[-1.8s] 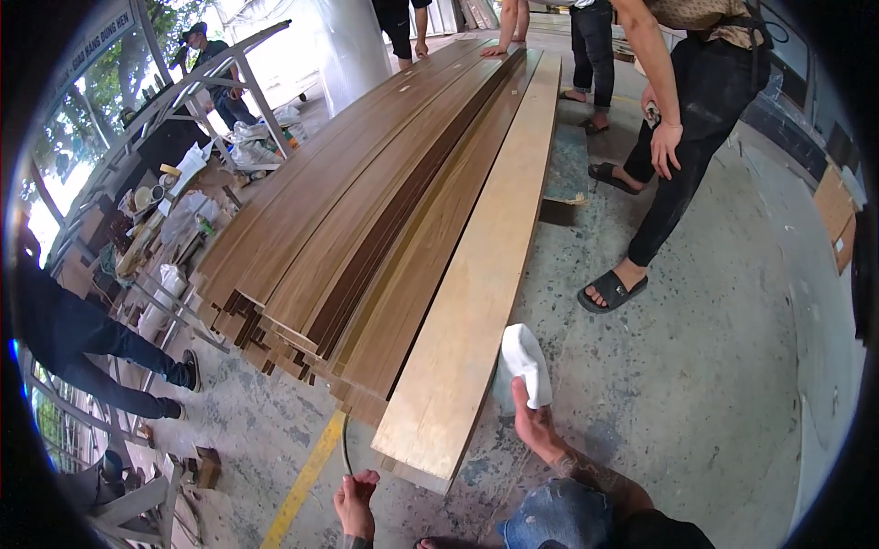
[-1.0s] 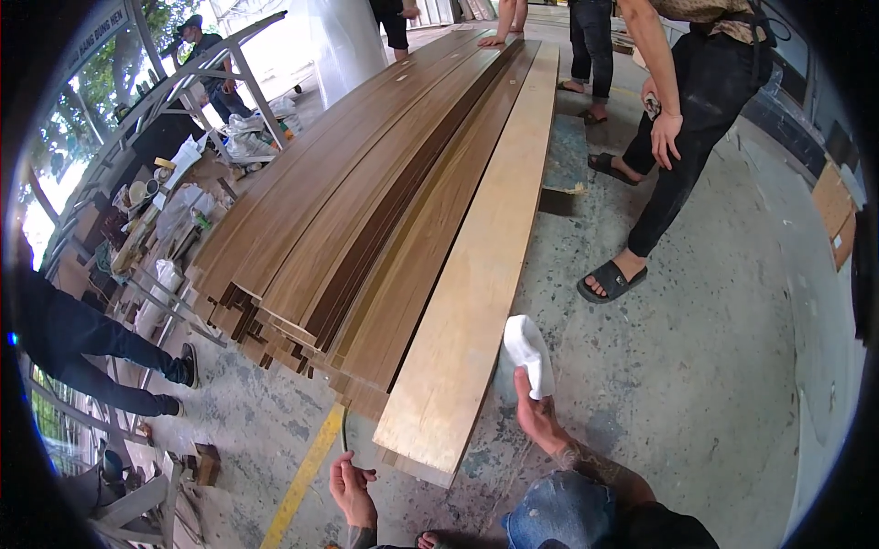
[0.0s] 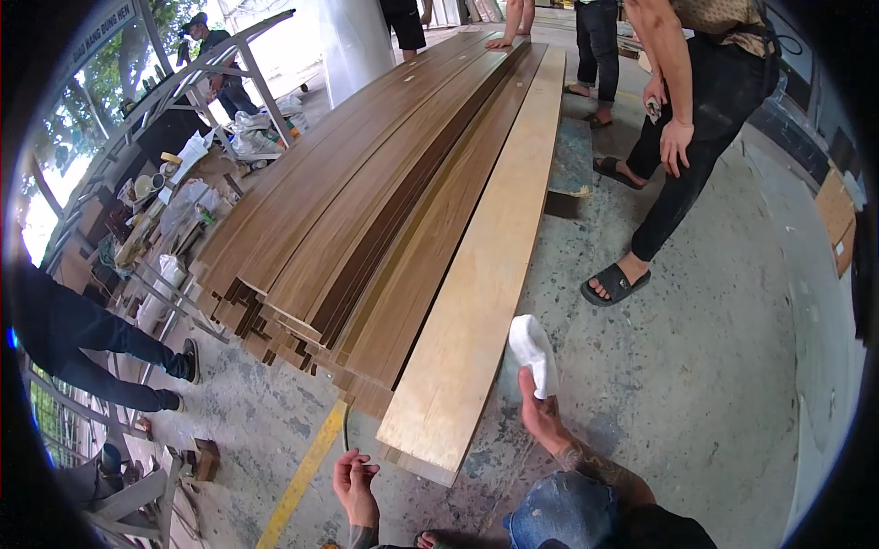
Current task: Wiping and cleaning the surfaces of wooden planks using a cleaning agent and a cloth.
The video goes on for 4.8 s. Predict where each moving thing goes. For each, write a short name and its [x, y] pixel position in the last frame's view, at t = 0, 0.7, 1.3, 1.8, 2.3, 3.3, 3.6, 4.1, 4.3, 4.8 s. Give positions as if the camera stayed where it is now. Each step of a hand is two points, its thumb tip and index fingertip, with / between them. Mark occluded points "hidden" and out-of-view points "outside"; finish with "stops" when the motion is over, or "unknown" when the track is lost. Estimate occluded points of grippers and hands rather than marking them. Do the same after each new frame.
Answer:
left hand: [354, 462]/[354, 453] [369, 463]/[370, 453] [379, 466]/[373, 452] [427, 457]/[391, 412] [463, 472]/[404, 402] [418, 451]/[381, 409] [457, 466]/[398, 407] [472, 474]/[413, 405] [465, 472]/[414, 405] [463, 469]/[419, 406]

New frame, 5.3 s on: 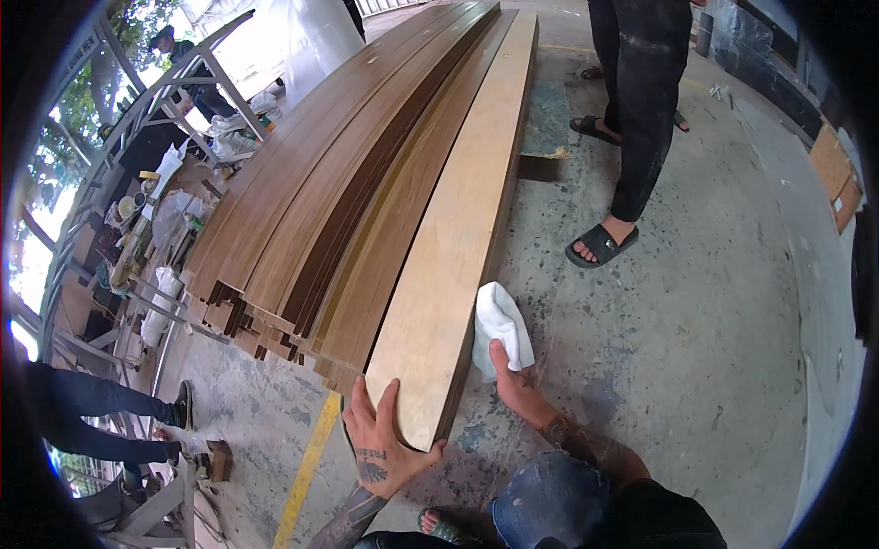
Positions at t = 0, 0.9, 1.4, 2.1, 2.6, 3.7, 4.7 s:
white folded cloth: [503, 327] [531, 304] [519, 320] [427, 373] [444, 358] [443, 352] [438, 357]
left hand: [436, 447]/[392, 385] [379, 496]/[384, 486] outside [376, 489]/[376, 480] outside [409, 466]/[389, 461] [411, 500]/[400, 488]
right hand: [491, 343]/[500, 317] [534, 304]/[536, 293] [508, 348]/[507, 321] [459, 408]/[438, 364] [456, 379]/[436, 354] [469, 384]/[441, 356] [469, 392]/[436, 366]

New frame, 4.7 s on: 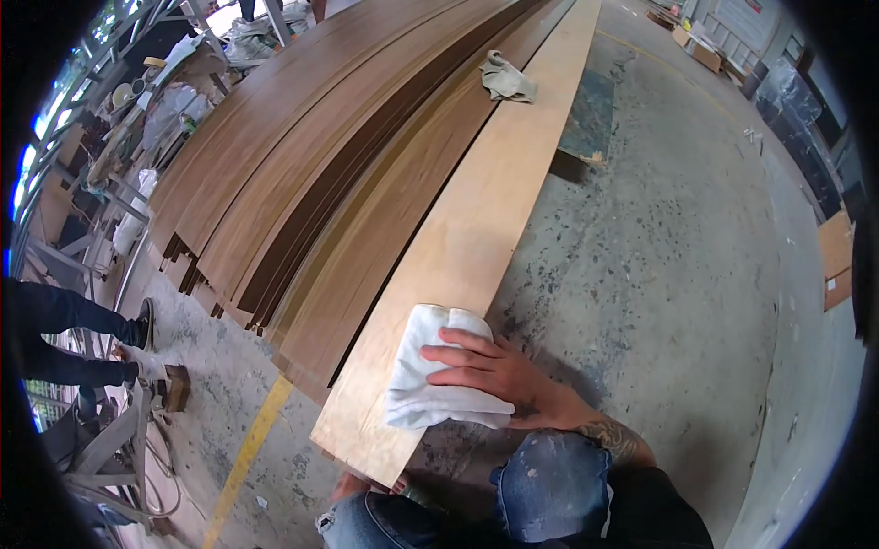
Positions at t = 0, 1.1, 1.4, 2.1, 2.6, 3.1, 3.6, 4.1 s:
white folded cloth: [439, 371] [457, 248] [428, 294] [434, 241] [404, 239] [435, 249] [464, 262] [518, 99]
left hand: [370, 480]/[359, 462] [312, 432]/[279, 406] [383, 371]/[341, 326] [386, 360]/[351, 341] [413, 426]/[346, 372] [428, 433]/[350, 384] [462, 423]/[380, 383] [444, 458]/[362, 422]
right hand: [465, 415]/[435, 383] [479, 281]/[455, 241] [454, 305]/[426, 294] [461, 264]/[437, 234] [451, 272]/[412, 235] [459, 267]/[430, 251] [482, 274]/[453, 259] [519, 93]/[527, 99]

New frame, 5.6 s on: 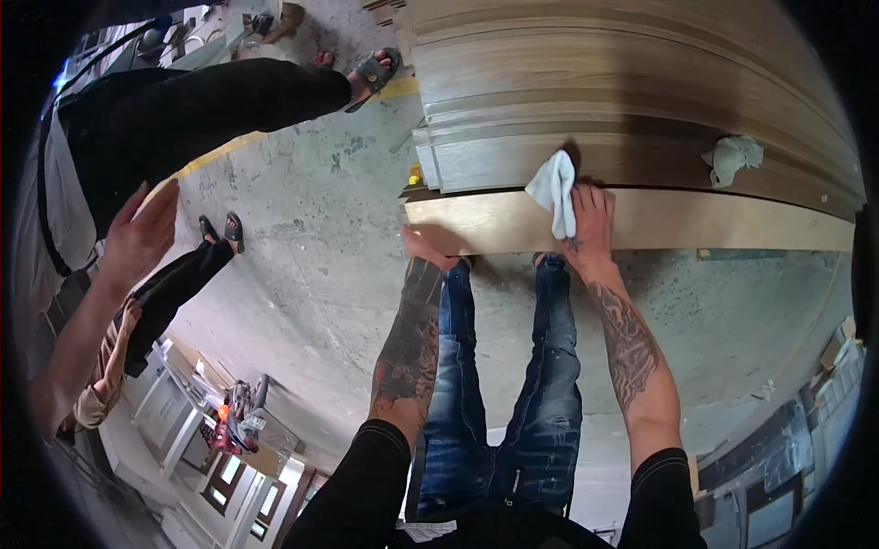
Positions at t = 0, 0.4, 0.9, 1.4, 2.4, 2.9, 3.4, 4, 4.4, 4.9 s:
white folded cloth: [555, 189] [562, 185] [553, 206] [654, 270] [651, 317] [690, 328] [728, 301] [700, 315] [687, 291] [694, 308]
long brown plank with one pale face: [659, 220] [660, 224] [645, 228] [707, 239] [740, 281] [739, 297] [731, 278] [721, 292] [701, 278] [693, 277]
left hand: [416, 217]/[445, 205] [418, 189]/[450, 192] [405, 194]/[431, 187] [436, 204]/[459, 205] [405, 282]/[423, 278] [421, 300]/[428, 314] [417, 272]/[416, 285] [397, 295]/[400, 307] [385, 294]/[387, 306] [388, 273]/[387, 299]
right hand: [570, 221]/[575, 192] [565, 207]/[574, 191] [558, 222]/[569, 199] [663, 278]/[654, 288] [663, 315]/[650, 288] [701, 333]/[683, 332] [739, 296]/[730, 285] [707, 307]/[710, 300] [694, 279]/[697, 280] [706, 297]/[693, 278]

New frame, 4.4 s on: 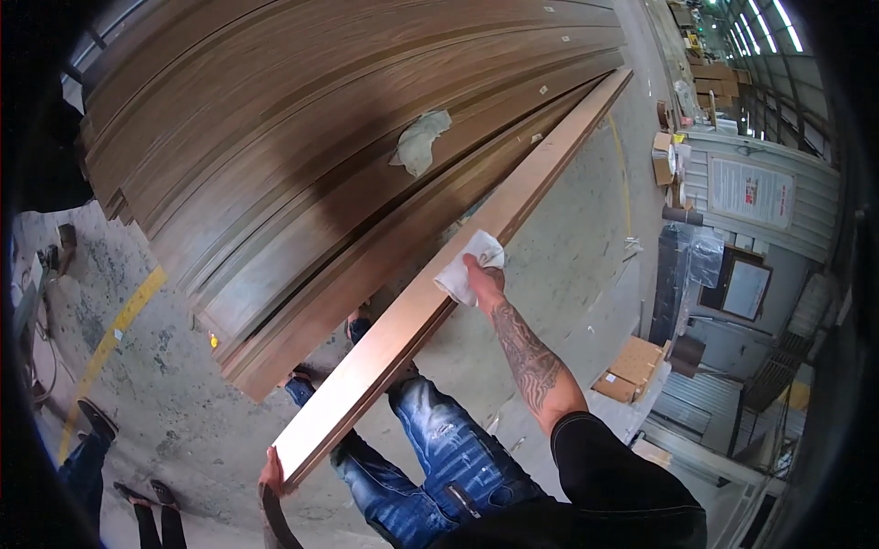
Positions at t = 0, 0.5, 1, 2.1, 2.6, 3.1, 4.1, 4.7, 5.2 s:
white folded cloth: [470, 266] [488, 271] hidden [487, 260] [462, 239] [490, 251] [393, 269] [360, 290] [362, 286]
long brown plank with one pale face: [474, 247] [464, 253] [472, 260] [472, 240] [445, 221] [425, 250] [506, 172] stops
orange-labelled bottle with yellow cap: [213, 340] [213, 340] [213, 340] [213, 340] [213, 340] [213, 340] [213, 340] [213, 340] [222, 428]
left hand: [267, 445]/[279, 453] [252, 427]/[270, 447] [259, 441]/[271, 455] [263, 425]/[280, 431] [225, 383]/[238, 408] [237, 359]/[248, 378] [262, 373]/[271, 375] [258, 320]/[236, 297] [239, 412]/[227, 410]
right hand: [466, 254]/[472, 251] [490, 256]/[470, 253] [460, 247]/[453, 240] [504, 250]/[478, 244] [478, 226]/[452, 223] [489, 239]/[493, 238] [393, 276]/[402, 263] [358, 302]/[354, 282] [361, 303]/[365, 291]

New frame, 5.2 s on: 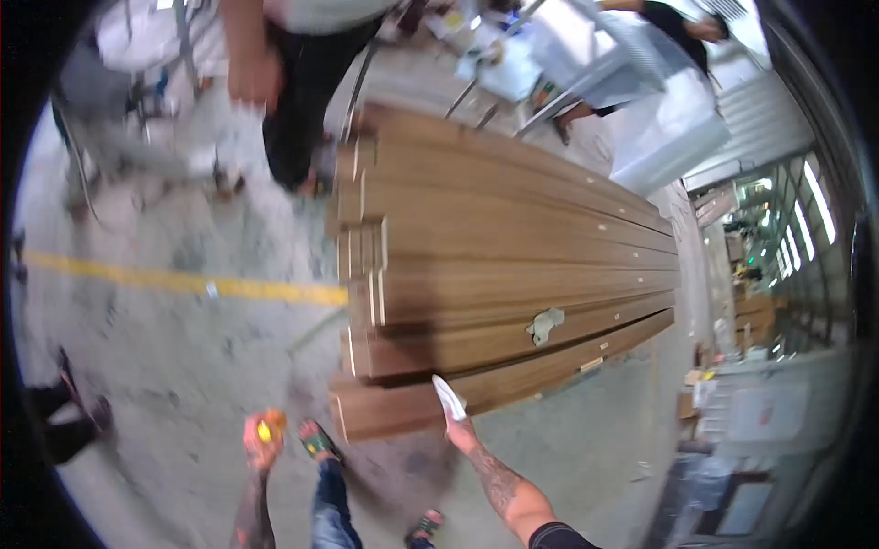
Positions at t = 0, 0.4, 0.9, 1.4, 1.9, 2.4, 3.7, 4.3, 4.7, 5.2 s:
white folded cloth: [449, 398] [446, 505] [582, 499] [565, 527] outside outside [567, 543] outside outside outside
orange-labelled bottle with yellow cap: [269, 427] outside outside outside outside outside outside outside outside outside
left hand: [275, 429]/[264, 419] [284, 540]/[249, 525] outside outside outside outside outside outside outside outside
right hand: [445, 408]/[446, 404] [452, 507]/[447, 498] [590, 507]/[579, 493] [566, 536]/[561, 521] outside outside [579, 541]/[570, 532] outside outside outside

